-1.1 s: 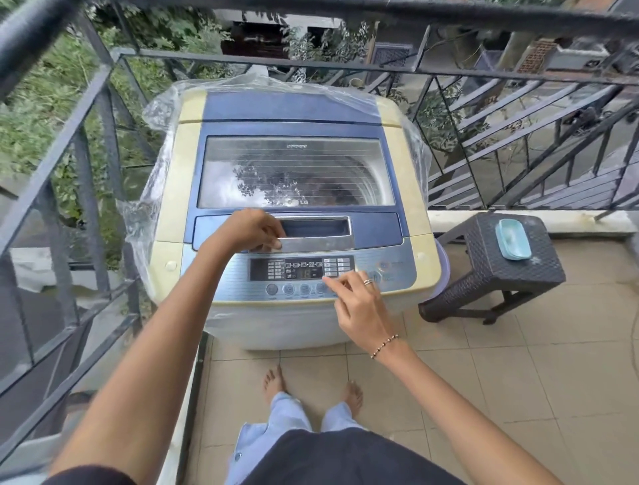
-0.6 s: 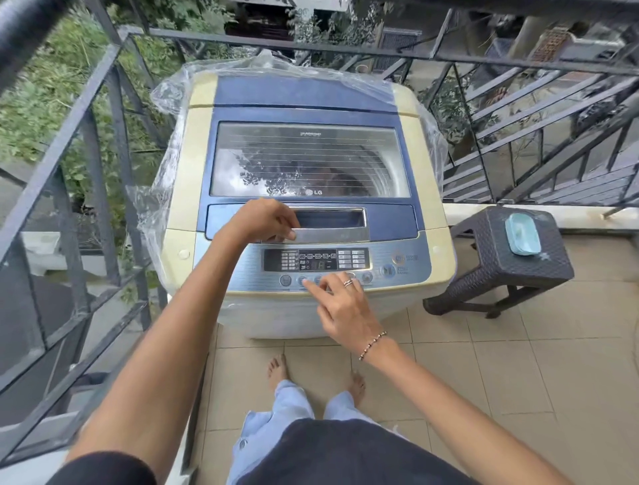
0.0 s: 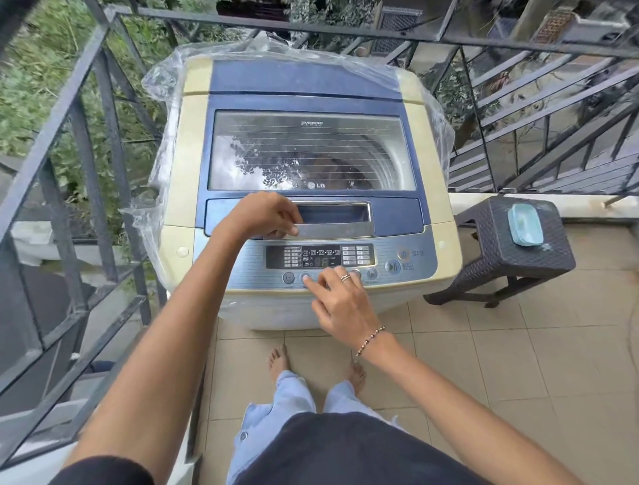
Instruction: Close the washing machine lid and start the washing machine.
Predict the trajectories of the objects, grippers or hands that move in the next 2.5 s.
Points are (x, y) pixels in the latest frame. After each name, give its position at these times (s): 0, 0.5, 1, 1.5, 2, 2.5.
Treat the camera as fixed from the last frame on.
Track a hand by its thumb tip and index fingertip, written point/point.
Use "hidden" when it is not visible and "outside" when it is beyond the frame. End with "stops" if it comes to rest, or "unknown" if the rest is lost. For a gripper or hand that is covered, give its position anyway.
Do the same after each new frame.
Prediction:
right hand: (317, 294)/(309, 278) (320, 306)/(310, 279) (383, 291)/(373, 265) (412, 290)/(401, 266) (415, 281)/(398, 268) (410, 283)/(400, 275)

